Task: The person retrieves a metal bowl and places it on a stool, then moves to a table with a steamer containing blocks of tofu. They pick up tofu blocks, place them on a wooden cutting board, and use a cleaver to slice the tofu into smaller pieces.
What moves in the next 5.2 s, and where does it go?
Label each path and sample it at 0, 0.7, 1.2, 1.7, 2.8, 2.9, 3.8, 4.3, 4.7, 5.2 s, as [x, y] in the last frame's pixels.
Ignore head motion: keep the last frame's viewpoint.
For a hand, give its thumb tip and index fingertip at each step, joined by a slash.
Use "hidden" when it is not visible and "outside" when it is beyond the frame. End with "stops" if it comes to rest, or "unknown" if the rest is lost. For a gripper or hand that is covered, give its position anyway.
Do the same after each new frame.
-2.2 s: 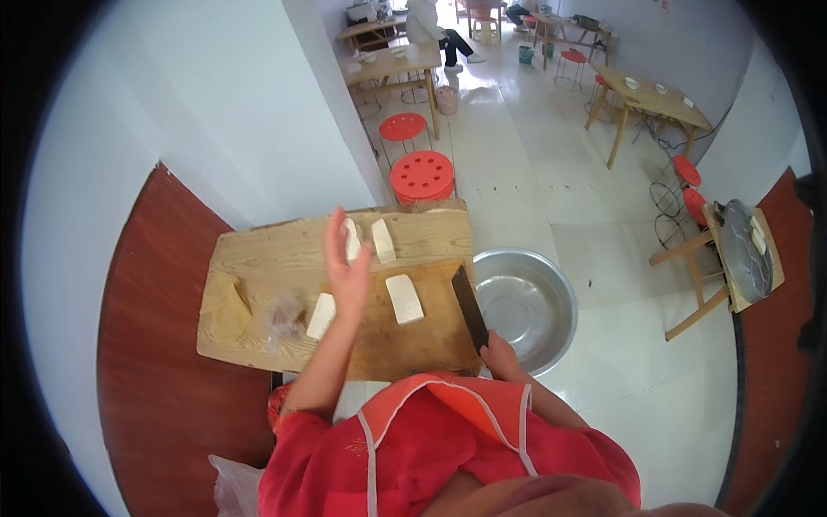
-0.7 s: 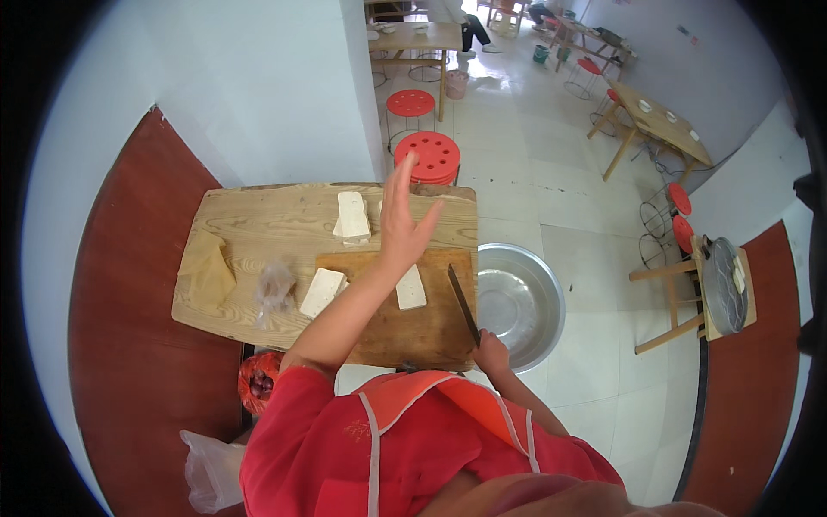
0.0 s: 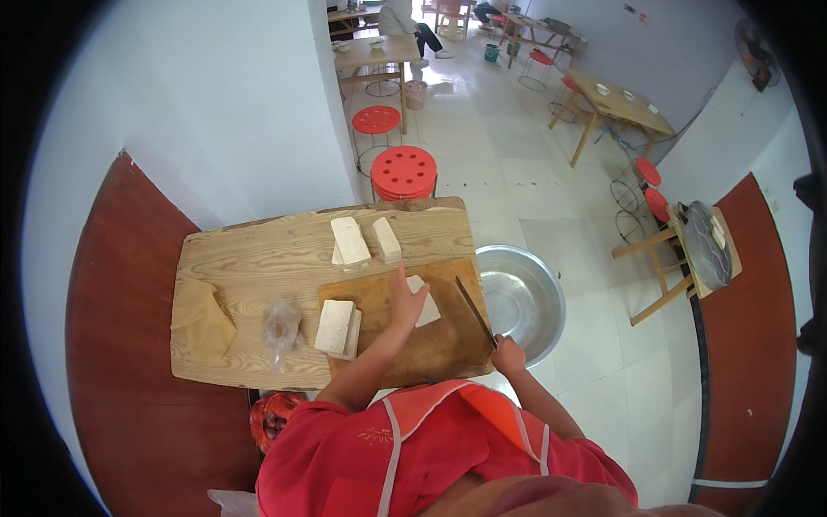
cleaver with wooden handle: [477, 314] [479, 315] [478, 314] [477, 313] [482, 308] [477, 306] [454, 315] stops
left hand: [427, 285]/[401, 260] [424, 305]/[395, 296] [430, 300]/[401, 297] [428, 299]/[389, 291] [441, 310]/[421, 290] [440, 309]/[422, 289] [442, 311]/[422, 292] [436, 304]/[423, 290] [439, 299]/[424, 284] [436, 292]/[421, 280]
right hand: [497, 350]/[496, 339] [499, 352]/[497, 341] [494, 349]/[494, 339] [494, 348]/[493, 339] [490, 346]/[494, 342] [483, 344]/[488, 338] [462, 350]/[465, 341] [453, 349]/[454, 340] [458, 344]/[461, 336] [457, 351]/[460, 339]

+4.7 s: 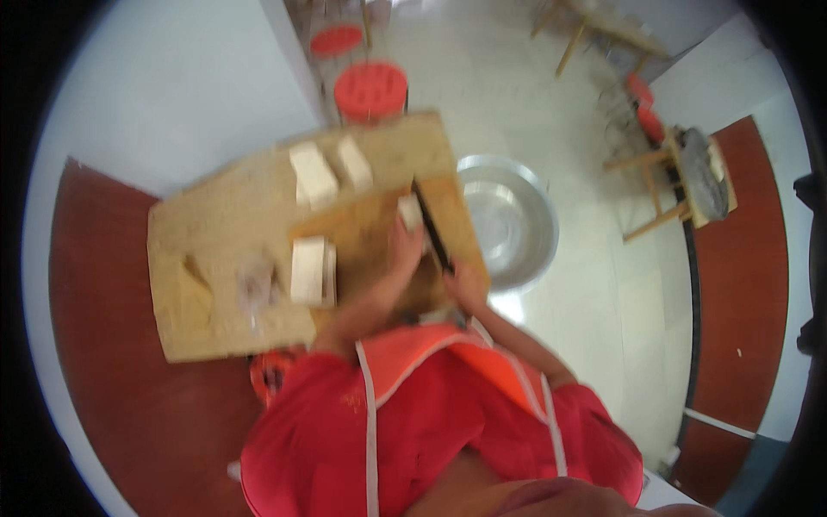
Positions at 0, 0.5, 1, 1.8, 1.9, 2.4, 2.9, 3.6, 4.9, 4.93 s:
cleaver with wooden handle: [434, 233] [436, 238] [437, 249] [449, 248] [447, 250] [436, 254] [429, 250] [433, 248] [429, 244] [431, 241]
white tofu block: [412, 218] [420, 225] [416, 222] [425, 234] [424, 236] [419, 237] [416, 237] [420, 237] [429, 233] [431, 232]
right hand: [446, 273]/[448, 264] [446, 282]/[448, 267] [448, 284]/[451, 269] [464, 296]/[468, 282] [462, 298]/[466, 282] [456, 307]/[457, 287] [453, 308]/[454, 286] [453, 305]/[455, 284] [442, 274]/[447, 269] [446, 266]/[450, 262]

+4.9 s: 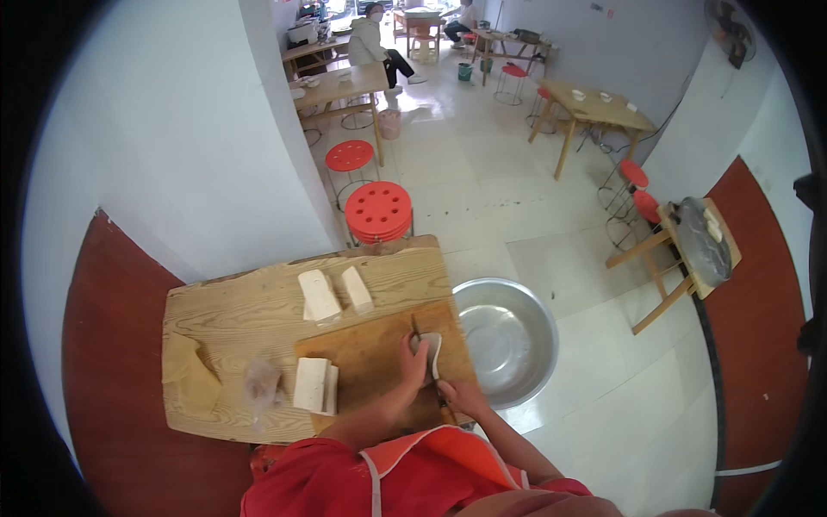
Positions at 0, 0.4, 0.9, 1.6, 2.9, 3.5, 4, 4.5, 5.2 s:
white tofu block: [428, 354] [424, 353] [420, 356] [424, 358] [415, 360] [418, 360] [414, 352] stops
left hand: [422, 343]/[414, 337] [425, 341]/[413, 333] [422, 340]/[411, 332] [413, 342]/[410, 333] [408, 344]/[405, 335] [409, 346]/[409, 337] [407, 343]/[410, 338] [412, 340]/[409, 334] [405, 337]/[405, 331]
right hand: [440, 386]/[447, 382] [436, 362]/[441, 354] [434, 403]/[441, 386] [457, 407]/[462, 394] [438, 410]/[442, 405] [421, 391]/[428, 365] [430, 376]/[427, 366] [429, 365]/[431, 357] [427, 416]/[435, 397]

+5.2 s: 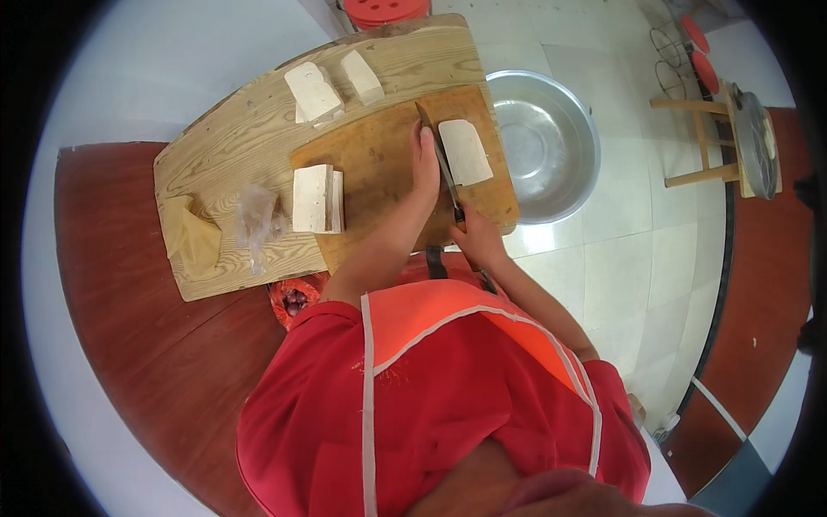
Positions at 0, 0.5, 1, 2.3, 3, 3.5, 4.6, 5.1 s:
cleaver with wooden handle: [443, 165] [458, 159] [460, 174] [468, 162] [467, 171] [465, 180] [456, 175] [473, 178]
white tofu block: [433, 153] [442, 155] [442, 154] [432, 161] [441, 159] [445, 159] [445, 159] [453, 158]
right hand: [452, 227]/[461, 203] [476, 218]/[480, 205] [480, 238]/[485, 222] [492, 198]/[492, 212] [486, 232]/[488, 227] [484, 240]/[487, 235] [471, 228]/[475, 224] [495, 214]/[499, 224]

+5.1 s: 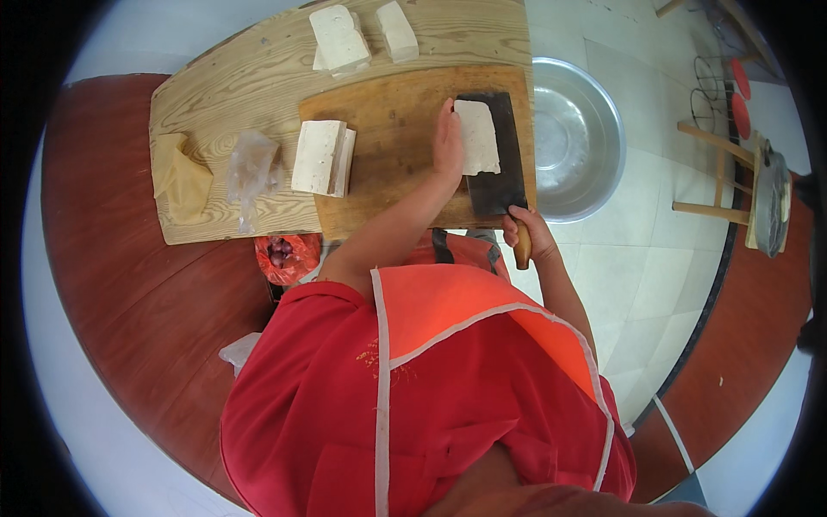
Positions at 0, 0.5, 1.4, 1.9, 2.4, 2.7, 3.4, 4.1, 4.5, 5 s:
cleaver with wooden handle: [498, 165] [499, 162] [558, 183] [545, 179] [466, 163] [467, 157] [468, 156] [466, 159] [467, 166] [453, 167]
white tofu block: [317, 156] [317, 156] [326, 139] [348, 133] [443, 134] [443, 129] [444, 130] [438, 126] [441, 134] [437, 136]
left hand: [451, 115]/[453, 103] [489, 132]/[482, 103] [347, 160]/[310, 126] [348, 133]/[348, 113] [449, 135]/[427, 116] [449, 126]/[422, 108] [441, 115]/[419, 92] [441, 119]/[422, 96] [439, 115]/[419, 94] [430, 116]/[424, 94]
right hand: [511, 207]/[513, 218] [502, 216]/[505, 218] [553, 239]/[553, 239] [545, 243]/[544, 244] [474, 221]/[484, 217] [472, 219]/[480, 213] [472, 218]/[480, 211] [471, 221]/[477, 212] [470, 233]/[481, 221] [460, 239]/[470, 233]

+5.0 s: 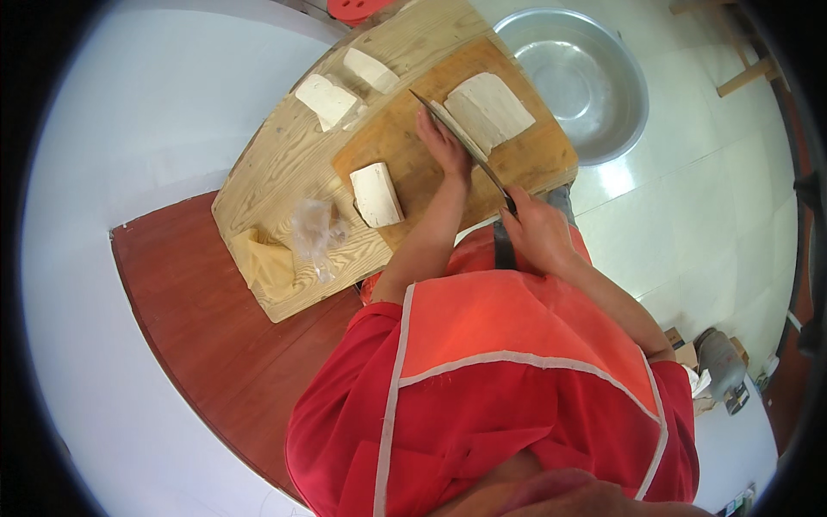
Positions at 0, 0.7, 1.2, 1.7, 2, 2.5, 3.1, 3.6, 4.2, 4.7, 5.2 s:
cleaver with wooden handle: [467, 149] [465, 147] [461, 140] [462, 136] [475, 127] [490, 122] [481, 130] [478, 144] [468, 140] [474, 134] [479, 132]
right hand: [506, 209]/[514, 200] [505, 210]/[511, 195] [500, 195]/[508, 185] [497, 183]/[503, 175] [512, 176]/[509, 164] [527, 158]/[527, 154] [524, 190]/[522, 169] [519, 200]/[518, 181] [510, 193]/[511, 178] [509, 181]/[508, 170] [518, 167]/[519, 164]

